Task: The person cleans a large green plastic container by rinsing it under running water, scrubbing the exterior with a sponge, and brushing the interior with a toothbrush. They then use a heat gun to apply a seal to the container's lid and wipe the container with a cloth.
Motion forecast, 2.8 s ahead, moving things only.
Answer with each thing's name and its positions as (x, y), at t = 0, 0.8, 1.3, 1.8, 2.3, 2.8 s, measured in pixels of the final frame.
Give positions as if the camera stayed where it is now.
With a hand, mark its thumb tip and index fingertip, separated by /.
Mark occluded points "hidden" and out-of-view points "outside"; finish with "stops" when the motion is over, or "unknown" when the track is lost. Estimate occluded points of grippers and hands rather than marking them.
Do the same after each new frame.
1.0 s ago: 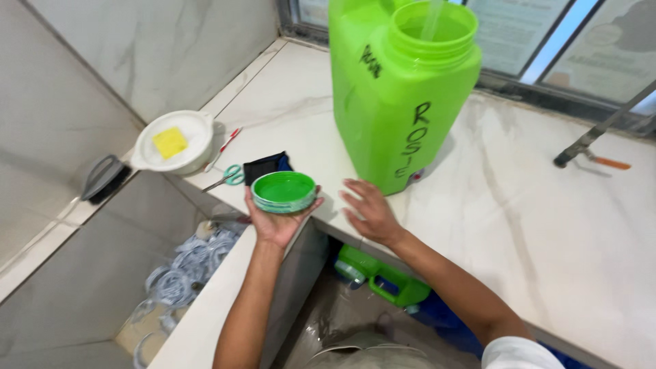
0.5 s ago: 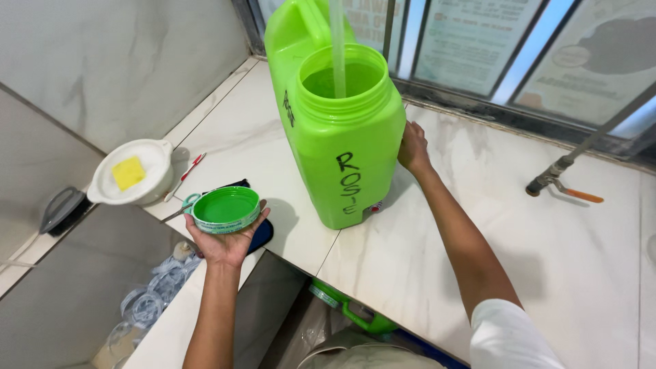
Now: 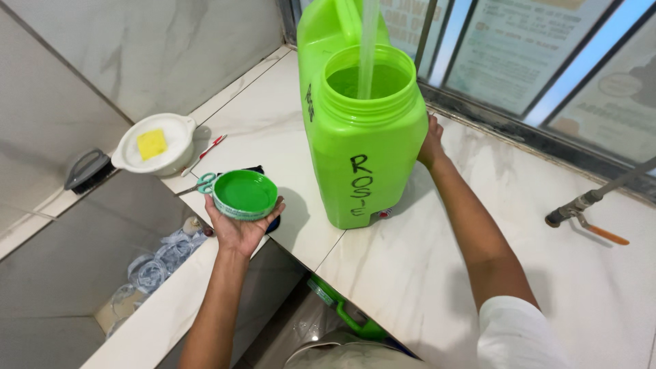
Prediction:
green screw lid with printed seal: (245, 194) (283, 40) (287, 41) (291, 39) stops
left hand: (205, 196)/(251, 180) (258, 46)/(281, 25) (268, 54)/(290, 38) (278, 49)/(296, 47) (282, 52)/(297, 38) (283, 48)/(294, 31)
right hand: (396, 139)/(403, 113) (405, 137)/(409, 109) (397, 135)/(407, 98) (396, 135)/(400, 106) (395, 133)/(397, 107) (416, 139)/(413, 115)

